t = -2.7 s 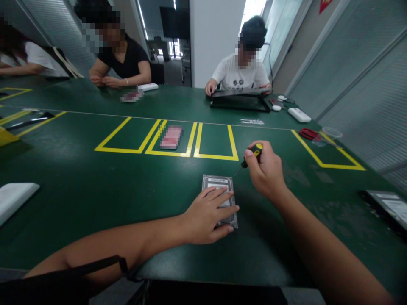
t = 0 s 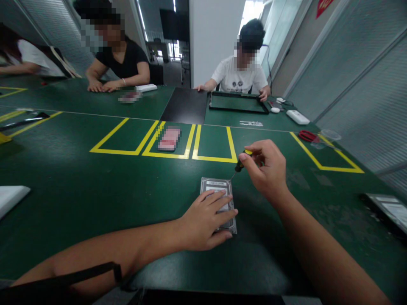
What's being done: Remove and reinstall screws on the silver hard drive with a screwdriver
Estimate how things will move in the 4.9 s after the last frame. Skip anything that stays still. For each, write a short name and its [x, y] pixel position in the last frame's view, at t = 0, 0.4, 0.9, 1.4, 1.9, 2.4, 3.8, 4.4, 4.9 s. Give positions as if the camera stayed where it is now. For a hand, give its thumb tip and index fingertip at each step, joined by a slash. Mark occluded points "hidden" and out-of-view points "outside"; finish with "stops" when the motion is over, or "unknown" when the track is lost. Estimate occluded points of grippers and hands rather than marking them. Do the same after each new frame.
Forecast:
right hand: [241, 155]/[245, 152] [250, 153]/[244, 148] [248, 154]/[246, 146] [245, 154]/[247, 147] stops

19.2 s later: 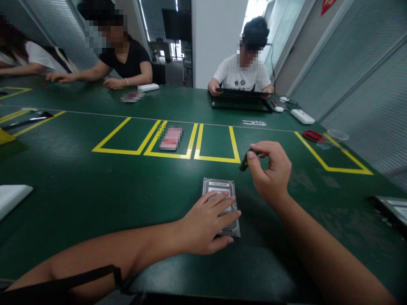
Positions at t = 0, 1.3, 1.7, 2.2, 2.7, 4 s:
black and yellow screwdriver: [246, 162] [247, 162] [245, 162] [273, 152] [256, 193] [247, 191]
left hand: [232, 242]/[241, 213] [232, 242]/[241, 214] [232, 242]/[241, 213] [231, 241]/[238, 211] [232, 239]/[237, 210] [231, 234]/[237, 206]
right hand: [251, 154]/[250, 149] [244, 158]/[245, 150] [241, 161]/[240, 160] [263, 152]/[268, 144] [262, 199]/[250, 191] [266, 205]/[251, 194]

